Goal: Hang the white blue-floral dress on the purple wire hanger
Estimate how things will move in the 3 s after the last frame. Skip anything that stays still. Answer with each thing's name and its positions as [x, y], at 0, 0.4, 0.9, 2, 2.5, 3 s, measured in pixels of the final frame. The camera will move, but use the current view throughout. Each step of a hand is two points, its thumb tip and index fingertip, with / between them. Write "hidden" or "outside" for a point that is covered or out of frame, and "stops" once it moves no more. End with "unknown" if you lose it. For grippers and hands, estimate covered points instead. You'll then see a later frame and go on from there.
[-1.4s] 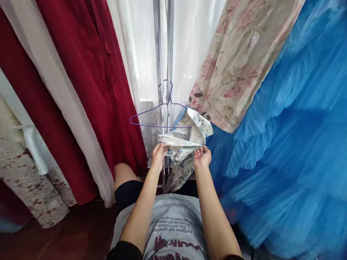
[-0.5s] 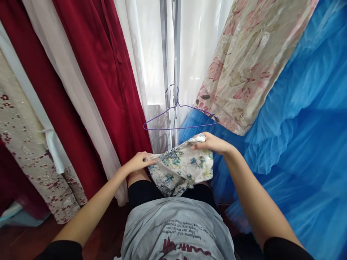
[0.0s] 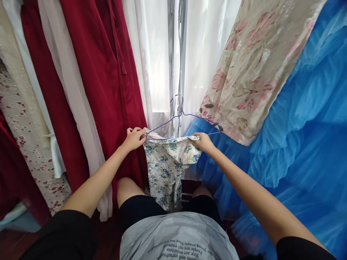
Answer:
white blue-floral dress: [167, 165] [166, 162] [165, 159] [180, 157] [179, 159] [175, 154]
purple wire hanger: [182, 123] [183, 121] [188, 120] [182, 119] [181, 122] [174, 122]
left hand: [147, 137]/[147, 136] [138, 138]/[141, 138] [140, 135]/[143, 132] [157, 125]/[157, 124] [152, 130]/[151, 126] [139, 133]/[139, 134]
right hand: [190, 138]/[191, 140] [187, 139]/[188, 143] [186, 140]/[189, 144] [217, 136]/[219, 138] unknown

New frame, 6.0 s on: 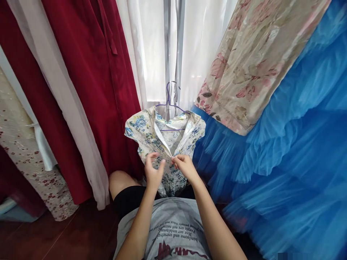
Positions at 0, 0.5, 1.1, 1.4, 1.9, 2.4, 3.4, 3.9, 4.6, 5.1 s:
white blue-floral dress: [167, 150] [171, 147] [168, 151] [167, 149] [177, 153] [169, 175] [181, 156] [170, 152] [172, 151] [166, 148]
purple wire hanger: [168, 113] [168, 113] [168, 113] [168, 113] [168, 113] [168, 113] [168, 113] [168, 113] [168, 110] [158, 103]
left hand: [163, 161]/[157, 154] [176, 166]/[175, 168] [167, 116]/[169, 117] [146, 104]/[148, 106] unknown
right hand: [172, 158]/[172, 166] [171, 115]/[170, 119] [170, 119]/[169, 125] [169, 135]/[168, 141] [184, 144]/[182, 147] unknown

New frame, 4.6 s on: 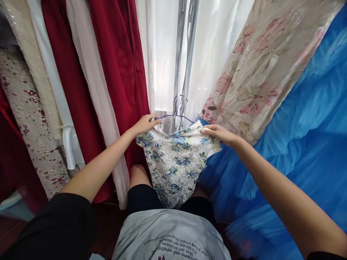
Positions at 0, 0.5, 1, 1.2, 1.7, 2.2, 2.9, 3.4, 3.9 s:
white blue-floral dress: [176, 159] [170, 156] [171, 151] [168, 162] [131, 178] [180, 154] [177, 158] [178, 160] [183, 155]
purple wire hanger: [176, 121] [166, 114] [161, 108] [154, 118] [143, 128] [189, 112] [187, 124] stops
left hand: [160, 119]/[159, 123] [156, 113]/[151, 119] [154, 109]/[149, 114] [157, 109]/[152, 120] [166, 104]/[172, 113] [150, 129]/[162, 133] [167, 183]/[165, 177] [166, 178]/[160, 171] [187, 175]/[187, 176]
right hand: [201, 129]/[202, 134] [184, 122]/[180, 116] [178, 113]/[174, 109] [158, 123]/[162, 126] [185, 124]/[186, 132] [223, 120]/[223, 127] [182, 169]/[180, 177] [187, 169]/[187, 178] [187, 162]/[187, 169]

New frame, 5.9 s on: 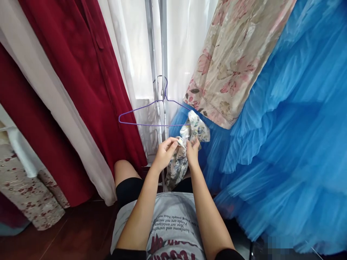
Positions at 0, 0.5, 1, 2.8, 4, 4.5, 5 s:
white blue-floral dress: [184, 148] [178, 165] [161, 163] [165, 148] hidden hidden [151, 146]
purple wire hanger: [163, 110] [163, 110] [163, 110] [162, 107] hidden hidden [150, 108]
left hand: [178, 141]/[179, 143] [174, 148]/[177, 142] [139, 155]/[133, 153] [141, 106]/[135, 117] unknown
right hand: [185, 139]/[183, 137] [183, 139]/[174, 147] [179, 144]/[175, 138] [199, 111]/[191, 118] [181, 218]/[162, 190] [174, 194]/[165, 185] [155, 146]/[157, 155]

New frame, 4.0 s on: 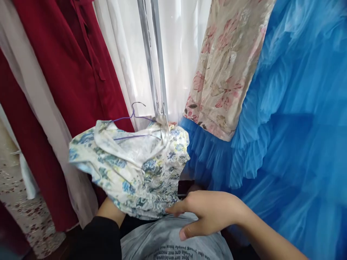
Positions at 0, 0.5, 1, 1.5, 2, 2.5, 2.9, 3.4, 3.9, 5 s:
white blue-floral dress: hidden hidden [153, 164] [159, 163] [156, 167] [160, 163] [158, 160] [156, 166] [165, 167] [168, 166]
right hand: [182, 247]/[163, 213] [176, 217]/[167, 207] [158, 163]/[160, 173] [164, 165]/[168, 170] [163, 169]/[168, 175] [156, 146]/[161, 151] [157, 129]/[160, 133] [156, 140]/[162, 143] [171, 155]/[174, 161] [173, 131]/[175, 131]

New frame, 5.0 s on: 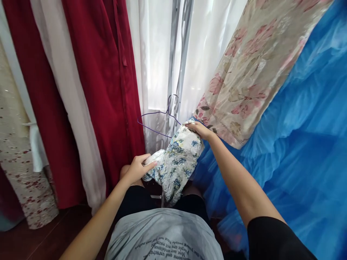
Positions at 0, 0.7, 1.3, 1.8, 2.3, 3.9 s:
white blue-floral dress: [176, 160] [172, 154] [167, 151] [108, 187] [180, 152] [177, 154]
purple wire hanger: [164, 121] [170, 120] [160, 113] [121, 132] [195, 114] [179, 121]
left hand: [156, 163]/[150, 167] [144, 123]/[144, 121] [148, 113]/[144, 118] [159, 105]/[160, 117] [150, 122]/[157, 122] [179, 177]/[181, 175]
right hand: [186, 127]/[188, 128] [189, 122]/[189, 123] [190, 114]/[190, 118] [163, 133]/[164, 128] [218, 126]/[218, 131] [185, 145]/[186, 150]

